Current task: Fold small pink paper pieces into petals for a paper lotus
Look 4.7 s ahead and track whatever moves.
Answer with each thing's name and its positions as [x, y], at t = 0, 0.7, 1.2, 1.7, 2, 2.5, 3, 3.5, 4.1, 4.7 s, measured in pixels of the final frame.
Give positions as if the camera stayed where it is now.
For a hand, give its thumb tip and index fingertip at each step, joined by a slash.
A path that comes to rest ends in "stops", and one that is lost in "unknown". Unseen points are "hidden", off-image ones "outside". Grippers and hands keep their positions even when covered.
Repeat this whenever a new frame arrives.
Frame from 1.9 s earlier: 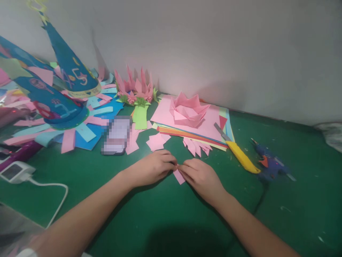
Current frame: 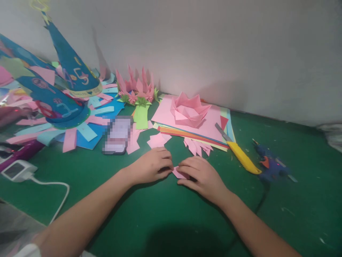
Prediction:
small pink paper piece: [179, 173] [178, 166] stops
left hand: [172, 170]/[172, 170] [177, 172]/[177, 174] [177, 172]/[176, 171] [167, 151]/[167, 148] [131, 130]/[122, 121] [173, 159]/[176, 158] [179, 176]/[180, 168] [178, 172]/[177, 170] [176, 174]/[174, 175] [173, 177]/[176, 180]
right hand: [178, 182]/[177, 172] [180, 170]/[180, 173] [179, 167]/[181, 170] stops

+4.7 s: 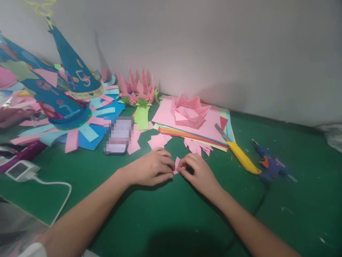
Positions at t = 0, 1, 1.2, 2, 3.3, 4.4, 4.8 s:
left hand: [174, 177]/[176, 180] [170, 181]/[175, 183] [171, 176]/[179, 180] [171, 175]/[176, 181] [170, 182]/[182, 184] [180, 186]/[186, 176] [179, 186]/[187, 176]
right hand: [179, 167]/[181, 170] [178, 167]/[180, 170] [179, 167]/[180, 170] [178, 169]/[178, 171] [189, 162]/[184, 159] [188, 162]/[186, 158] [188, 164]/[185, 166]

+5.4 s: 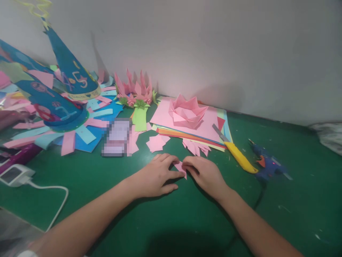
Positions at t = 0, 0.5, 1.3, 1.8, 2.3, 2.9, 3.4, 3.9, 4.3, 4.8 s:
left hand: [178, 187]/[186, 176] [178, 187]/[185, 177] [178, 185]/[187, 176] [178, 184]/[187, 177] [174, 172]/[180, 172] [168, 163]/[176, 167] [170, 166]/[175, 171] [170, 169]/[177, 174] [172, 171]/[181, 175] [171, 171]/[183, 175]
right hand: [186, 165]/[182, 167] [188, 166]/[184, 170] [188, 169]/[182, 171] [190, 167]/[185, 173] [185, 171]/[177, 164] [184, 169]/[179, 163] [183, 172]/[180, 173] [184, 170]/[182, 172] [185, 167]/[186, 170] [184, 166]/[186, 170]

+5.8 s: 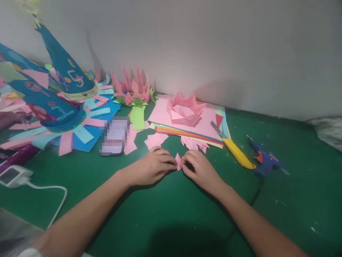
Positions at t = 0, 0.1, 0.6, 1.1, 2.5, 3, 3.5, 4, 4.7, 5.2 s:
right hand: [182, 163]/[184, 168] [182, 163]/[184, 168] [182, 162]/[183, 167] [180, 162]/[183, 167] [184, 163]/[176, 160] [182, 165]/[178, 160] [181, 165]/[180, 164] [179, 164]/[177, 163] [184, 160]/[182, 163] [185, 161]/[181, 165]

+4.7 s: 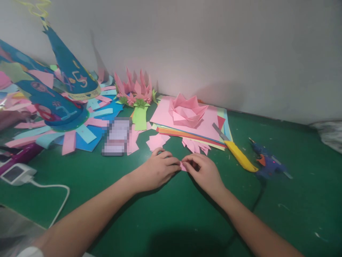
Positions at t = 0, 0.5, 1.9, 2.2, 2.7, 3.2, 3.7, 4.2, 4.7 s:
left hand: [176, 171]/[183, 170] [176, 171]/[183, 170] [175, 169]/[181, 170] [175, 171]/[183, 167] [173, 167]/[180, 164] stops
right hand: [186, 162]/[184, 165] [186, 163]/[182, 167] [189, 165]/[186, 170] [190, 166]/[189, 172] [183, 166]/[182, 166] stops

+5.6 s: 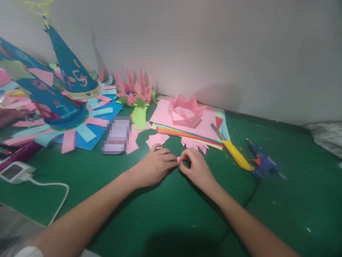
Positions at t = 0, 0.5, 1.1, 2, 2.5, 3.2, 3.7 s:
right hand: [183, 161]/[183, 162] [187, 161]/[180, 160] [184, 162]/[176, 159] [184, 163]/[179, 160] [183, 163]/[184, 164] [183, 164]/[182, 166] [183, 165]/[183, 169]

